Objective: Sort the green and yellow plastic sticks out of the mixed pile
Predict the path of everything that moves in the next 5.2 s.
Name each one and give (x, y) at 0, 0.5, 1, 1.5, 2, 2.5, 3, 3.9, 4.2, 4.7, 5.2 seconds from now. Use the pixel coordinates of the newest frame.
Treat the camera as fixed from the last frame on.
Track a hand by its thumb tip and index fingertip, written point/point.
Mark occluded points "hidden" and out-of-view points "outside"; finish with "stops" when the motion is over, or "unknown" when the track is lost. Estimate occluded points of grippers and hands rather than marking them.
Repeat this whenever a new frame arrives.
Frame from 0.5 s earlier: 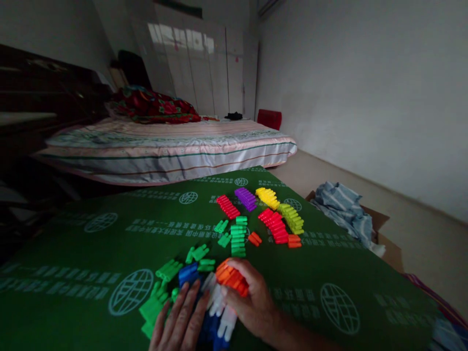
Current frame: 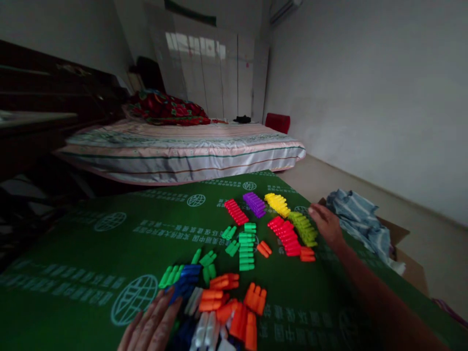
bunch of orange plastic sticks: (234, 306) (234, 306) (234, 306) (234, 306) (234, 306) (234, 306) (234, 306) (234, 306) (241, 332) outside hidden
bunch of lime plastic sticks: (303, 228) (278, 252) (254, 314) (254, 314) (254, 314) (254, 314) (254, 314) hidden hidden hidden hidden
large bunch of red plastic sticks: (285, 235) (262, 260) (215, 299) (215, 299) (215, 299) (215, 299) (215, 299) hidden hidden hidden hidden
small bunch of red plastic sticks: (236, 212) (236, 212) (236, 212) (245, 221) (209, 244) (165, 311) (160, 335) hidden hidden hidden hidden
bunch of purple plastic sticks: (254, 204) (254, 204) (254, 204) (256, 208) (222, 244) (190, 302) (141, 341) hidden hidden hidden hidden
bunch of yellow plastic sticks: (278, 204) (278, 204) (278, 204) (271, 211) (242, 239) (232, 260) (231, 265) hidden hidden hidden hidden
pile of multicolored plastic sticks: hidden hidden hidden hidden (224, 295) (209, 346) (218, 335) (207, 329) (202, 331) (206, 325) (192, 326)
right hand: (308, 210)/(307, 208) (272, 236)/(269, 233) (270, 207)/(267, 199) (258, 191)/(255, 193) unknown

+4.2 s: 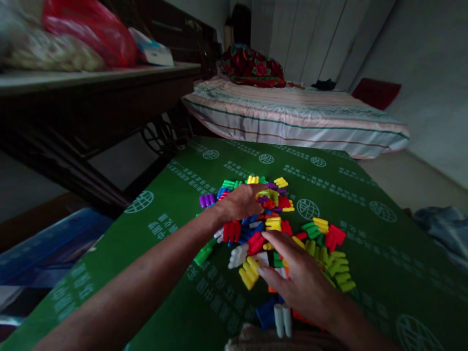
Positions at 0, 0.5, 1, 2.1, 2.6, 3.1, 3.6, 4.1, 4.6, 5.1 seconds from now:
pile of multicolored plastic sticks: (271, 236) (268, 236) (260, 231) (249, 236) (246, 232) (247, 224) (246, 225) (241, 219) (240, 216) (241, 220)
left hand: (261, 207)/(268, 190) (238, 201)/(235, 196) (245, 209)/(238, 215) (233, 326)/(224, 269) (249, 287)/(248, 248) (246, 258)/(241, 227) (241, 287)/(238, 255) (264, 292)/(258, 253) (248, 255)/(243, 233) (289, 327)/(287, 271)
right hand: (270, 265)/(267, 231) (299, 293)/(298, 256) (275, 234)/(272, 217) (277, 252)/(274, 237) (265, 184)/(265, 180) (246, 223)/(241, 216) (292, 280)/(292, 246) (261, 241)/(263, 221) (297, 235)/(297, 221) (289, 250)/(292, 233)

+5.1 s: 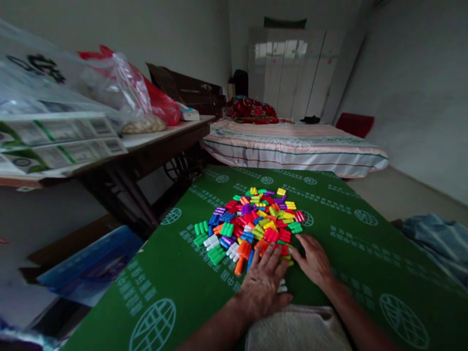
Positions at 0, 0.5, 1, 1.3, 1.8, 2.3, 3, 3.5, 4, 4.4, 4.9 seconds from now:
green plastic stick block: hidden hidden hidden hidden hidden hidden (284, 244) (284, 244) (270, 256) (261, 261) (266, 269)
left hand: (293, 303)/(289, 261) (277, 261)/(276, 244) (274, 252)/(272, 239) (268, 264)/(270, 251) (243, 249)/(242, 239) (211, 237)/(202, 232) (222, 241)/(219, 236) (222, 239)/(220, 237) (253, 258)/(251, 243) (264, 265)/(262, 260) (271, 280)/(267, 265)
right hand: (291, 248)/(293, 235) (291, 248)/(292, 240) (291, 247)/(293, 240) (292, 247)/(294, 241) (293, 249)/(296, 242) (294, 251)/(296, 243) (294, 248)/(295, 242) (293, 250)/(294, 242) (284, 264)/(280, 251) (281, 266)/(277, 252) (278, 274)/(273, 252)

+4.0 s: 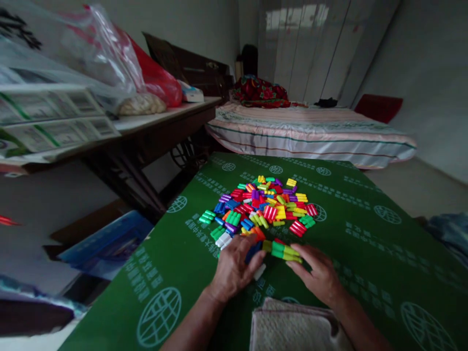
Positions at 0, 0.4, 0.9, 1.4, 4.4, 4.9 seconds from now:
green plastic stick block: (307, 221) (307, 221) (307, 221) (307, 221) (394, 228) (397, 230)
green plastic stick block: (278, 251) (268, 255) (273, 264) (274, 265) (298, 239) (298, 239)
left hand: (260, 253)/(258, 237) (271, 261)/(269, 255) (279, 276)/(274, 260) (280, 277)/(279, 259) (219, 224)/(214, 222) (219, 226)/(214, 223)
right hand: (293, 261)/(289, 247) (290, 263)/(286, 247) (286, 270)/(282, 248) (287, 270)/(275, 256) (392, 230)/(396, 226) (397, 233)/(408, 230)

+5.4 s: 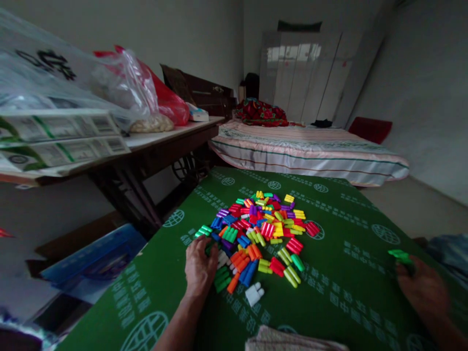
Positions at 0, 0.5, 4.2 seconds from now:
green plastic stick block: (298, 262) (298, 262) (407, 260)
right hand: (397, 263)/(402, 256) (325, 268)/(316, 256) (399, 262)/(407, 255)

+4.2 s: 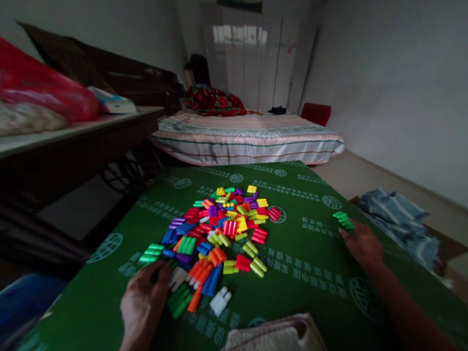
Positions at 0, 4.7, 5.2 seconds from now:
left hand: (164, 266)/(166, 265) (184, 291)/(189, 275) (200, 268)/(202, 258)

